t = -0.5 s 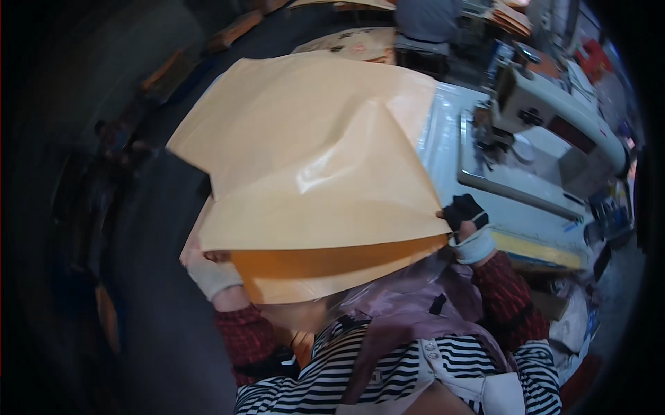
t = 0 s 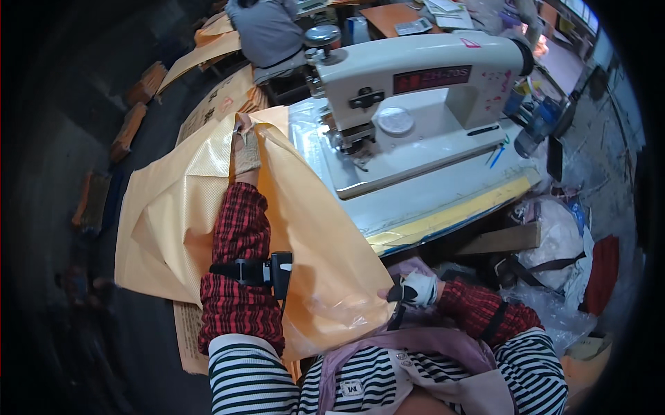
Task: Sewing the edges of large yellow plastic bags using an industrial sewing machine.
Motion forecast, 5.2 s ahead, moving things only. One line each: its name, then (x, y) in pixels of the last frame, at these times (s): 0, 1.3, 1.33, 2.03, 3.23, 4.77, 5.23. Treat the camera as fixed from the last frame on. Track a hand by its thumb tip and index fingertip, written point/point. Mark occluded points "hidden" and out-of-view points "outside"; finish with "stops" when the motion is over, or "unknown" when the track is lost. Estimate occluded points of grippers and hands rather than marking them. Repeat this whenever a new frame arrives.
large yellow plastic bag: (234, 233) (266, 214) (266, 216) (266, 217) (275, 190) (282, 180) (277, 202)
left hand: (240, 120)/(232, 112) (321, 328)/(319, 329) (322, 323)/(320, 324) (363, 313)/(365, 310) (381, 313)/(378, 305) (370, 323)/(362, 316) (323, 240)/(330, 244)
right hand: (388, 299)/(379, 290) (365, 224)/(360, 204) (367, 224)/(365, 213) (367, 224)/(366, 190) (356, 222)/(362, 207) (355, 222)/(359, 229) (364, 233)/(366, 218)

